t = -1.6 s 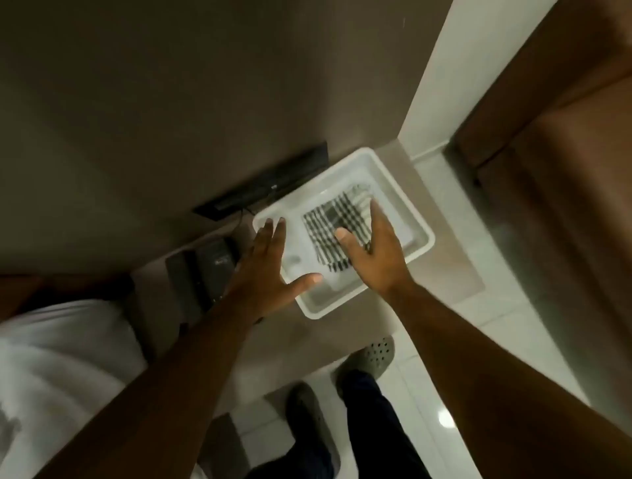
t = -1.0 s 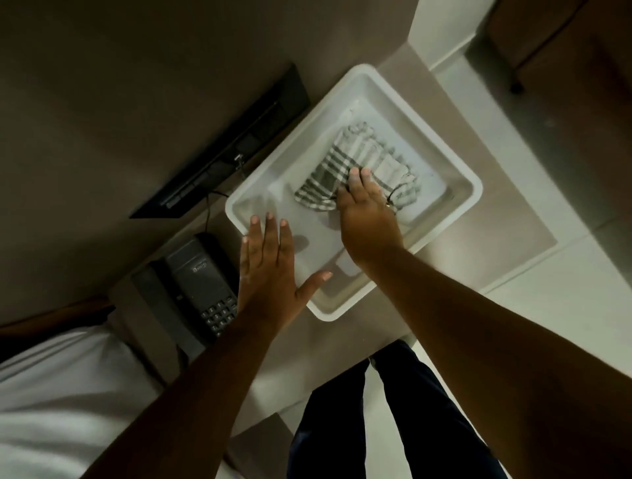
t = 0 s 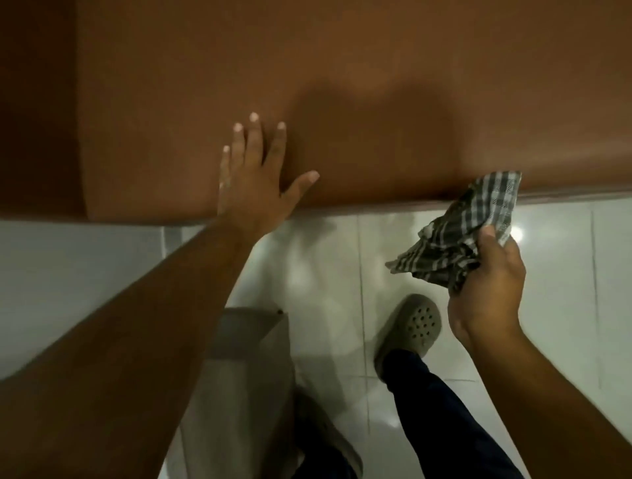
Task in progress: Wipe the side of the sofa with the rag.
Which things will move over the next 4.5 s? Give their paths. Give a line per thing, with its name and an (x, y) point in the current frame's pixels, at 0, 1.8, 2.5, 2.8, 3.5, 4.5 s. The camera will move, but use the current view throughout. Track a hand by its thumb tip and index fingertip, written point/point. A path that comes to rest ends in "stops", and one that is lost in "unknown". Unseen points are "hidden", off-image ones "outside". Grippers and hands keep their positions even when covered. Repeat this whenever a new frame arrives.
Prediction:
checkered rag: (462, 232) outside outside outside outside outside
left hand: (313, 173)/(277, 124) outside unknown
right hand: (483, 227)/(474, 214) outside outside outside outside outside

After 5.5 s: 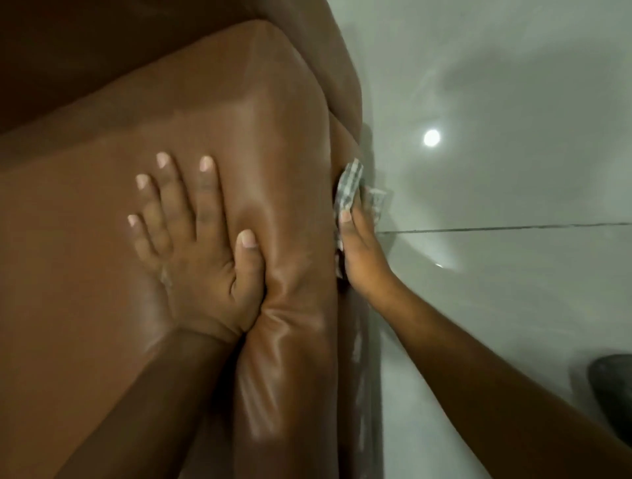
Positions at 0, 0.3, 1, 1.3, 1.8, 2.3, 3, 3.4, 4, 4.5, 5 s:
checkered rag: (350, 202) (358, 393) (358, 347) (359, 297) (326, 364) (333, 318) (362, 379) (368, 419) (357, 427) (363, 465) (356, 256)
left hand: (245, 219)/(195, 159) (284, 385)/(220, 289) (286, 387)/(203, 298) (281, 379)/(202, 297) (242, 367)/(198, 300) (260, 419)/(202, 336) outside/(203, 462) outside/(199, 474) outside/(204, 473) outside/(208, 468) (313, 286)/(197, 199)
right hand: (343, 203)/(355, 175) (342, 411)/(364, 365) (348, 371)/(360, 324) (355, 296)/(363, 270) (302, 395)/(306, 336) (316, 344)/(321, 287) (353, 389)/(365, 346) (362, 428)/(372, 389) (331, 463)/(335, 416) outside/(345, 451) (332, 269)/(340, 231)

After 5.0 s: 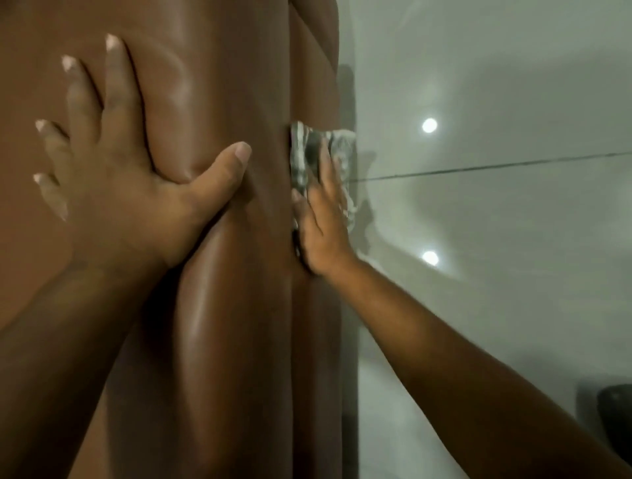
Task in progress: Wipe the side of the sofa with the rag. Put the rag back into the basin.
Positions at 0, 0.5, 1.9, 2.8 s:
checkered rag: (318, 168) (340, 159) hidden hidden
left hand: (245, 145)/(106, 33) (245, 138)/(115, 61) unknown
right hand: (292, 182)/(301, 138) (331, 147)/(323, 154) unknown

